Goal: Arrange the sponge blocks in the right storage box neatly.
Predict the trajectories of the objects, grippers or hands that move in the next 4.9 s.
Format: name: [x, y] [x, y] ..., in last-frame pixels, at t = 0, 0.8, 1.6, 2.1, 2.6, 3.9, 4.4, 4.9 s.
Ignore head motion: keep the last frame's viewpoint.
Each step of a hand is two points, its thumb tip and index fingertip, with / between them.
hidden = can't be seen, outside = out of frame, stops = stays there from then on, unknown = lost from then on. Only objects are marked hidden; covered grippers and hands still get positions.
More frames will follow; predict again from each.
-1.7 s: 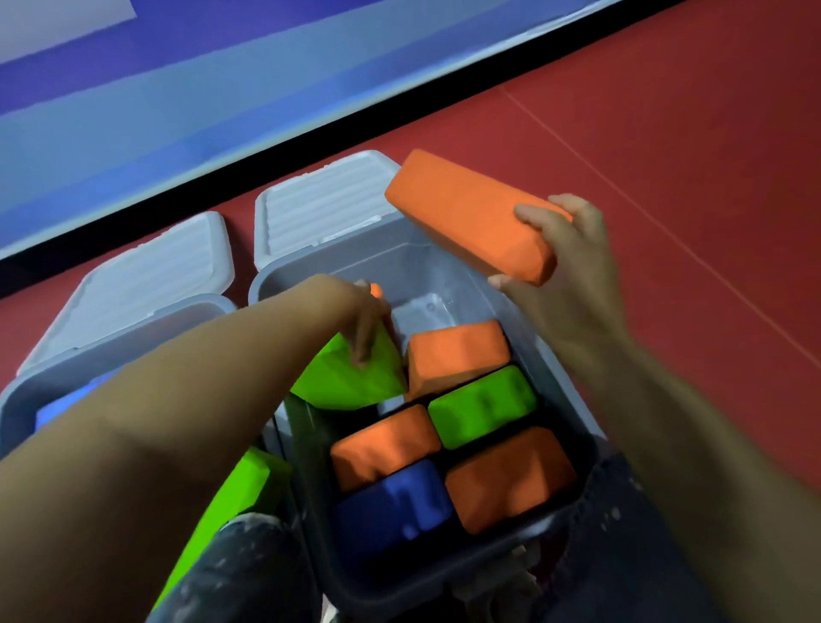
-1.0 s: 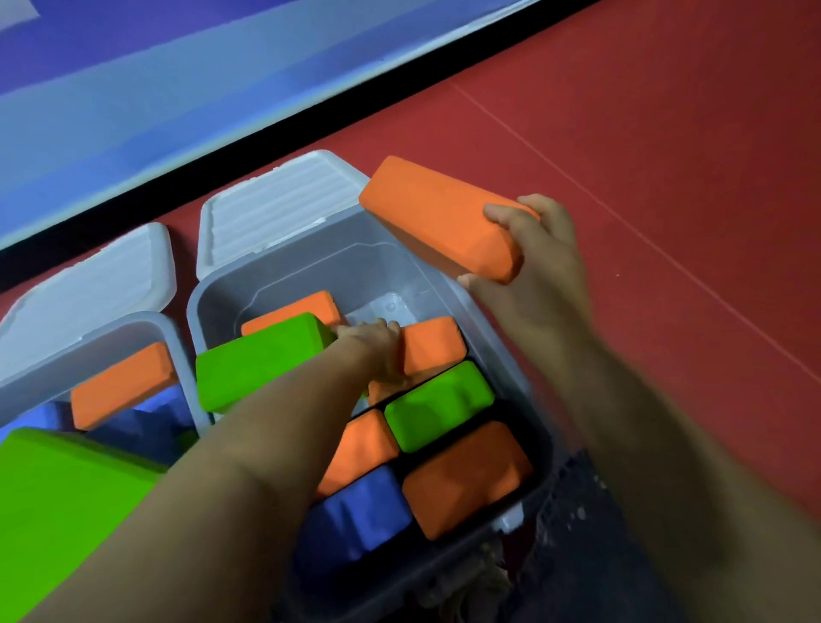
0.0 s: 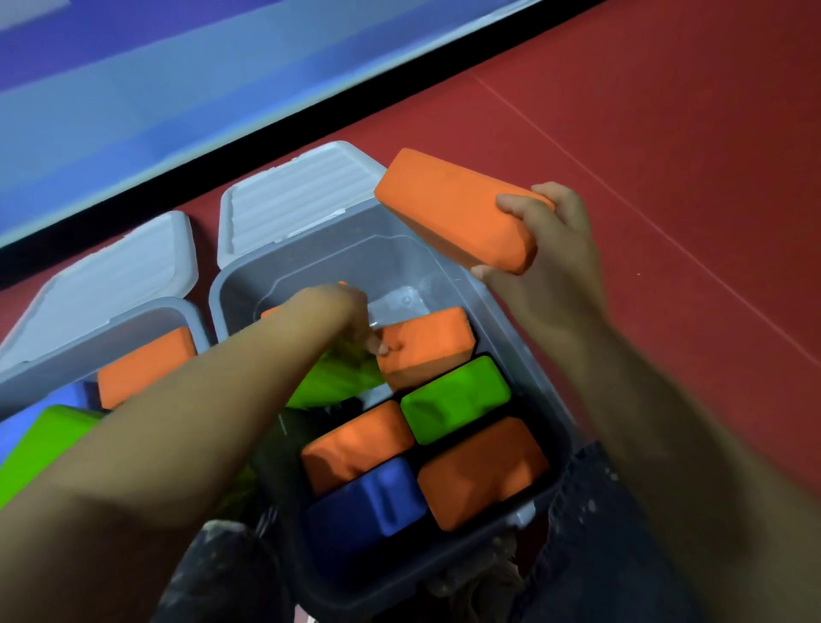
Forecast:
orange sponge block: [457, 209] [392, 260] [389, 282] [389, 277] [368, 276] [409, 287] [428, 306] [399, 320]
orange sponge block: [318, 305] [318, 305] [318, 305] [309, 326] [312, 350] stops
left hand: [396, 367]/[370, 334] [337, 393]/[331, 312] [361, 383]/[355, 347] [306, 356]/[286, 314] [318, 328]/[290, 307] [401, 324]/[400, 241] [415, 325]/[424, 291] [313, 326]/[296, 268]
right hand: [474, 267]/[491, 200] [422, 307]/[426, 236] [418, 328]/[417, 262] [419, 318]/[416, 252] [394, 319]/[393, 256] [446, 255]/[479, 240] [460, 280]/[476, 275] [395, 295]/[416, 277]

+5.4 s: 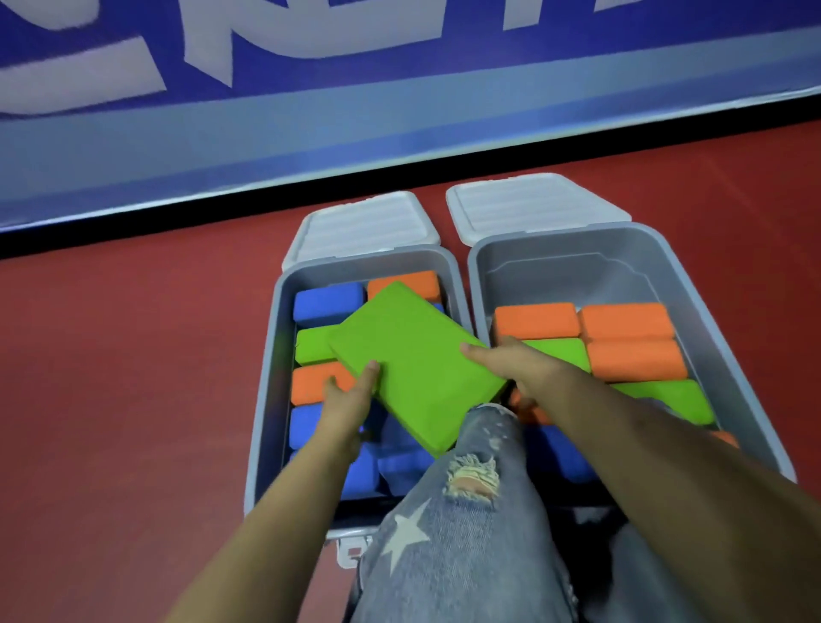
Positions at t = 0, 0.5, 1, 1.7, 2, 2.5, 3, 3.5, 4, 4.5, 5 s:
green sponge block: [417, 364] [423, 333] [563, 277] [691, 268] [697, 265] [698, 253] [714, 250] [712, 249] [694, 268] [706, 254] [678, 229]
blue sponge block: hidden [397, 392] [412, 364] [565, 227] [565, 259] [584, 273] [582, 271] [561, 283] [541, 283] [564, 273] [564, 273]
left hand: [379, 357]/[346, 373] [380, 397]/[376, 431] [403, 399]/[379, 399] [531, 256]/[529, 203] [534, 272]/[553, 232] [558, 300]/[552, 257] [560, 273]/[554, 245] [542, 301]/[532, 266] [509, 303]/[530, 264] [705, 293]/[684, 241] [653, 263]/[631, 208]
right hand: [448, 342]/[482, 354] [473, 328]/[482, 337] [602, 269]/[593, 284] [688, 282]/[729, 241] [689, 288]/[729, 246] [680, 295]/[723, 248] [699, 282]/[744, 242] [699, 278]/[742, 242] [708, 264]/[752, 250] [740, 244]/[739, 280] [710, 265]/[697, 288]

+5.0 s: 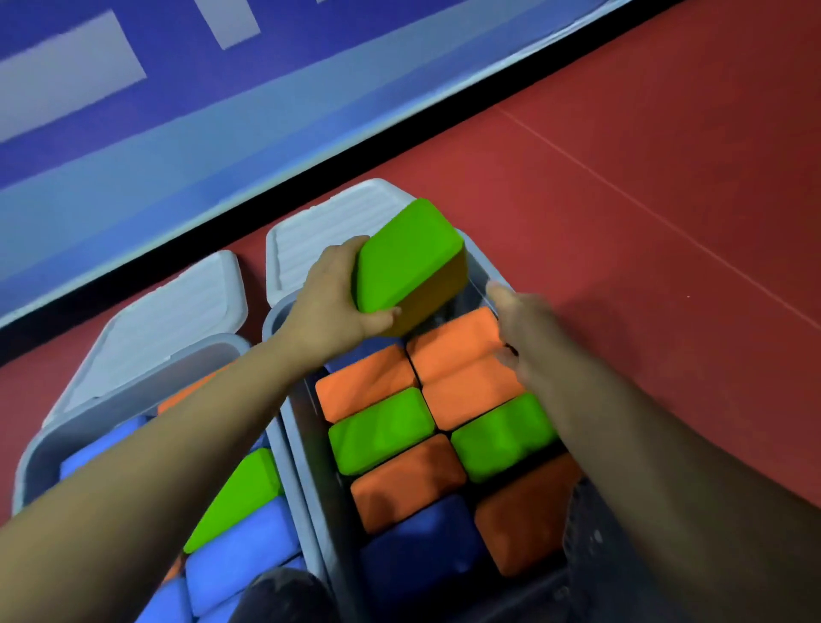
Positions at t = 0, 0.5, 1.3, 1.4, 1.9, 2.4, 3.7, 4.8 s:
green sponge block: [410, 266] [400, 231] [432, 294] [433, 297] [451, 292] [444, 298] [425, 299] [425, 299]
left hand: [405, 313]/[374, 241] [380, 266]/[352, 208] [419, 328]/[412, 270] [419, 330]/[412, 274] [440, 324]/[437, 269] [417, 315]/[423, 292] [436, 539]/[434, 485] outside/[112, 545]
right hand: [485, 278]/[491, 300] [475, 308]/[487, 311] [510, 335]/[507, 337] [515, 339]/[512, 345] [494, 324]/[494, 330] [509, 331]/[511, 331] [536, 552]/[484, 478] [267, 614]/[270, 488]

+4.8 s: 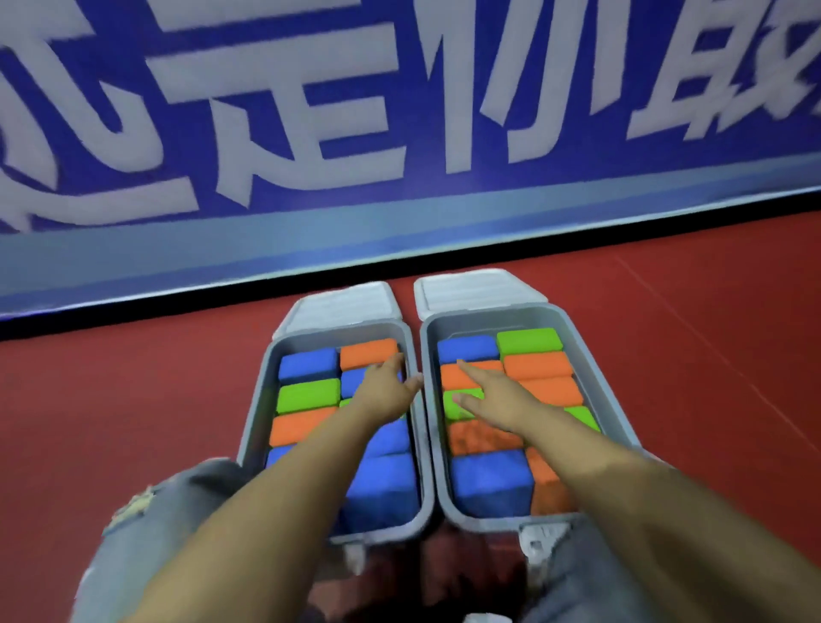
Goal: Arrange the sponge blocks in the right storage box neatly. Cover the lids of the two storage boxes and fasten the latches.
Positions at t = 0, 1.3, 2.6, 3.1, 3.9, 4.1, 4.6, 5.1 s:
white plastic box lid: [340, 308] [346, 325] [343, 378] [336, 438] [333, 426] [340, 401] [349, 420] [343, 420]
left hand: [417, 376]/[396, 354] [275, 328]/[268, 334] [216, 499]/[224, 468] [228, 568]/[221, 537] [215, 551]/[195, 521] [236, 532]/[219, 503] [247, 540]/[218, 522] [285, 514]/[313, 541]
right hand: [454, 399]/[460, 361] [374, 305]/[390, 297] [404, 464]/[439, 446] [390, 527]/[419, 509] [398, 524]/[419, 503] [401, 508]/[416, 488] [406, 514]/[445, 517] [393, 513]/[388, 525]

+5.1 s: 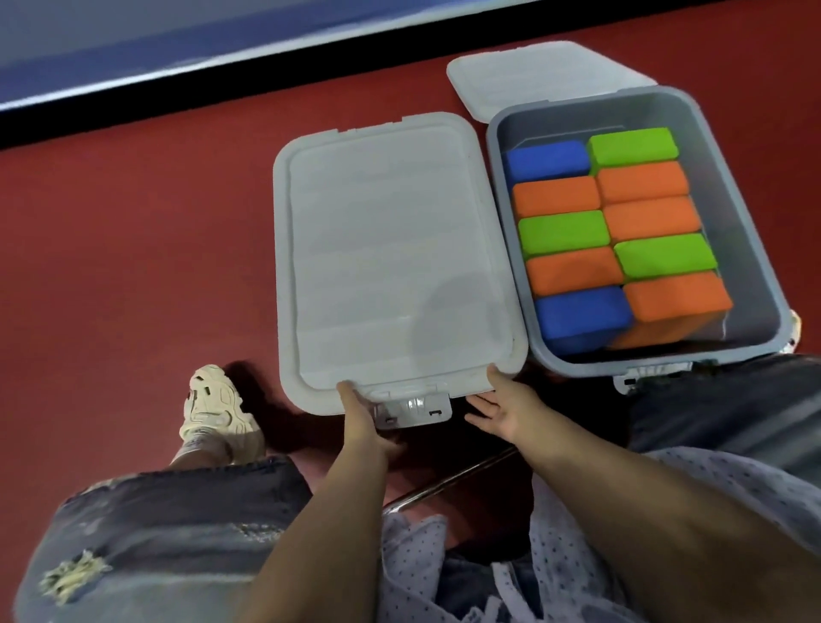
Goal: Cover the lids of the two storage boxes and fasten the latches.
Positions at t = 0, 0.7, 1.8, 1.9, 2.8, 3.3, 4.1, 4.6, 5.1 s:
white plastic box lid: [545, 77] [545, 77] [545, 77] [545, 77] [545, 77] [547, 76] [493, 22] [518, 113] [627, 210]
left hand: [362, 369]/[393, 391] [390, 380]/[392, 393] [335, 219]/[314, 187] [333, 223]/[309, 203] [358, 230]/[326, 211] [361, 223]/[341, 208] [372, 210]/[340, 197] [518, 29]/[503, 88] [615, 211]/[591, 164]
right hand: [484, 363]/[475, 373] [437, 370]/[441, 378] [403, 100]/[418, 91] [388, 95]/[406, 93] [374, 136]/[368, 124] [473, 111]/[491, 85] [561, 9]/outside [611, 131]/[601, 64] [770, 293]/outside

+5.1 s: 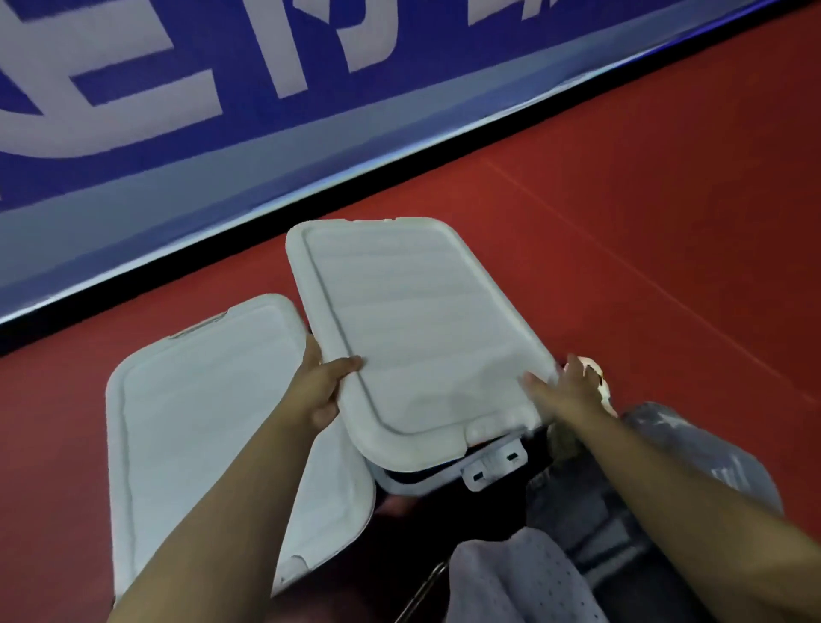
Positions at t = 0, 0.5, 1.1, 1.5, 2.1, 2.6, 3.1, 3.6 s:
white plastic box lid: [417, 334] [433, 355] stops
left hand: [366, 361]/[345, 327] [387, 426]/[370, 395] [424, 482]/[413, 430] [424, 482]/[412, 429] [429, 480]/[419, 436] [378, 252]/[340, 241] [382, 253]/[365, 262] [375, 267]/[360, 256]
right hand: [520, 375]/[569, 362] [530, 407]/[559, 386] [531, 397]/[534, 431] [503, 414]/[513, 431] [446, 358]/[461, 344] [428, 321]/[427, 296] [452, 357]/[451, 327] [440, 352]/[442, 314]

